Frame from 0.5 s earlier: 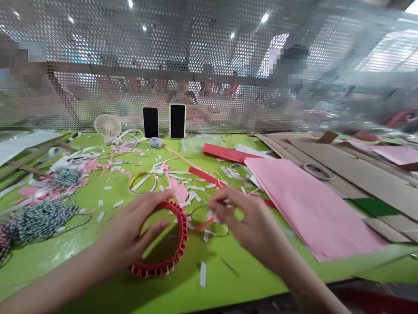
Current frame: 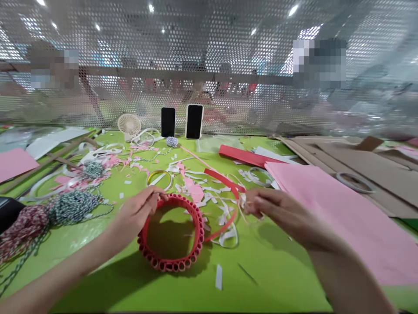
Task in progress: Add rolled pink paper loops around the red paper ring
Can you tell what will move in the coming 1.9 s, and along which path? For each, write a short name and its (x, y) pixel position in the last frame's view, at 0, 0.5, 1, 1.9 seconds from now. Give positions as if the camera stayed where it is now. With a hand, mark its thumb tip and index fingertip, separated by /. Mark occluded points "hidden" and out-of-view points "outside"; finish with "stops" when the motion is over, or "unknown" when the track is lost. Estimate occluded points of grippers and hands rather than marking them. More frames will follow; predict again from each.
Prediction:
thin white paper strip: (242, 204) (260, 199) stops
thin dark wire: hidden hidden (151, 181) (190, 194)
left hand: (160, 195)/(168, 201) (125, 169)/(131, 170) (148, 185)/(154, 198) (177, 203)/(172, 212)
right hand: (248, 199)/(248, 212) (325, 164)/(334, 171) (330, 164)/(354, 166) (205, 191)/(203, 198)

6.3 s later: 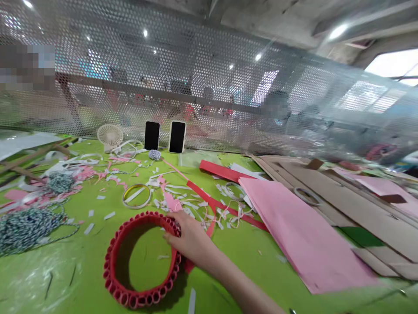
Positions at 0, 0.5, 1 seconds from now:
red paper ring with pink loops: (143, 259) (155, 252) (159, 248)
right hand: (164, 234)/(163, 217) (175, 223)/(169, 215) (179, 218)/(177, 207)

